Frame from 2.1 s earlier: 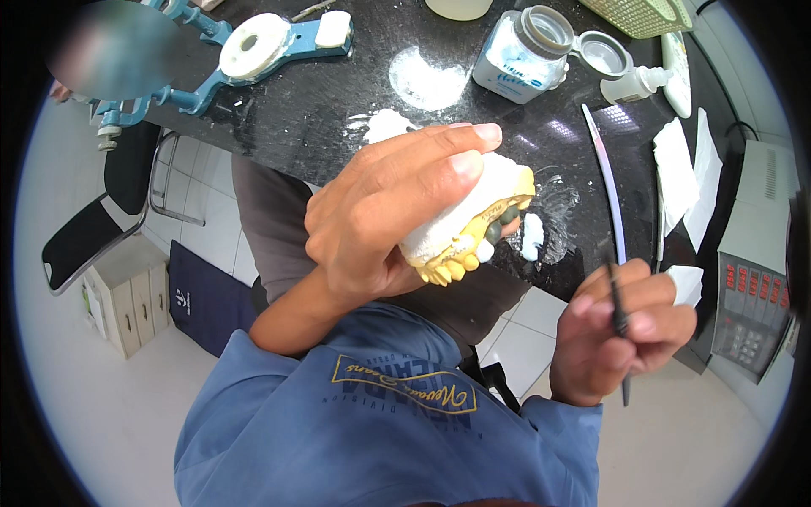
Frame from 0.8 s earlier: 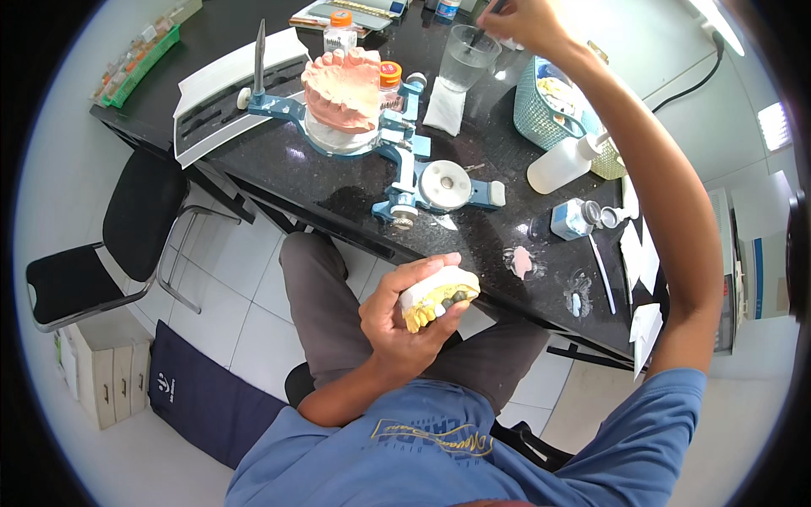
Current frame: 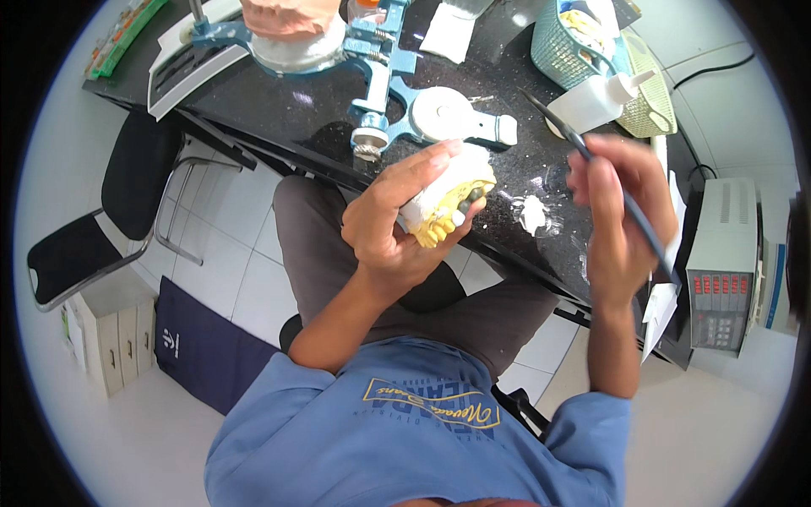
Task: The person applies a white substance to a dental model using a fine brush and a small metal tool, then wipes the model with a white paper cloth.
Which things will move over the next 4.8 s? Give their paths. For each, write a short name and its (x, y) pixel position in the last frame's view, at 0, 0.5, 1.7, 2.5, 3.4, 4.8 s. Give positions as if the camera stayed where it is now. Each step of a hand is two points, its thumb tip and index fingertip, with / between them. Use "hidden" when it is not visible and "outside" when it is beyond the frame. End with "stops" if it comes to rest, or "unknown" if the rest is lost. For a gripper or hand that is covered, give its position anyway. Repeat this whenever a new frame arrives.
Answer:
fine black brush: (601, 175) (553, 270) (540, 273) stops
left hand: (478, 196)/(438, 154) (479, 198)/(446, 153) (462, 190)/(447, 151) (477, 197)/(453, 157) (483, 198)/(462, 159) (480, 200)/(452, 158)
right hand: (597, 161)/(593, 146) (548, 285)/(568, 266) (535, 290)/(559, 270) (539, 289)/(561, 268) (529, 293)/(555, 280) (527, 288)/(551, 279)

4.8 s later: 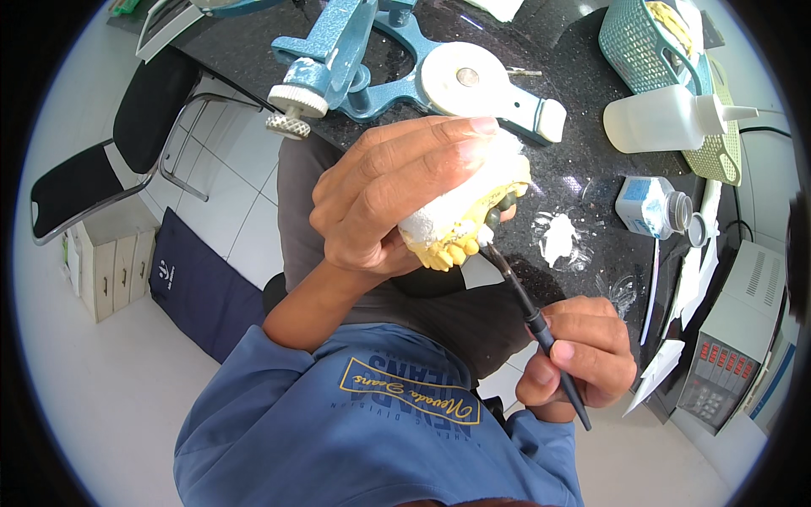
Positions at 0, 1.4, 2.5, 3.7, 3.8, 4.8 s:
yellow dental model with white base: (466, 205) (462, 200) (461, 202) (450, 214) (450, 214) (457, 215)
left hand: (496, 208)/(464, 147) (496, 206)/(462, 141) (497, 205)/(464, 146) (488, 228)/(451, 158) (488, 228)/(451, 157) (491, 216)/(452, 140)
right hand: (525, 343)/(558, 343) (524, 350)/(561, 348) (529, 347)/(566, 345) (548, 369)/(576, 329) (548, 370)/(576, 329) (553, 377)/(581, 329)

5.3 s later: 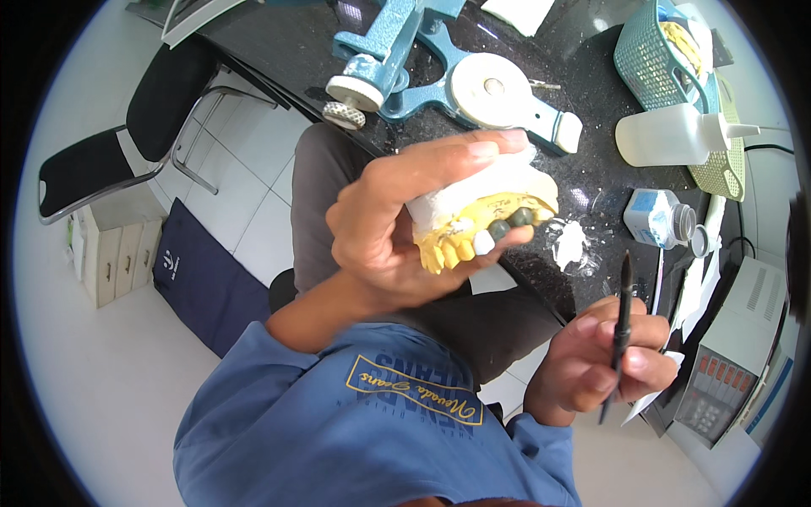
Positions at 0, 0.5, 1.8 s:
yellow dental model with white base: (483, 210) (528, 239) (570, 242)
fine black brush: (621, 337) (611, 335) (649, 293)
left hand: (519, 235)/(481, 147) (567, 254)/(541, 165) (524, 273)/(497, 190)
right hand: (578, 364)/(631, 353) (571, 364)/(618, 347) (605, 295)/(643, 255)

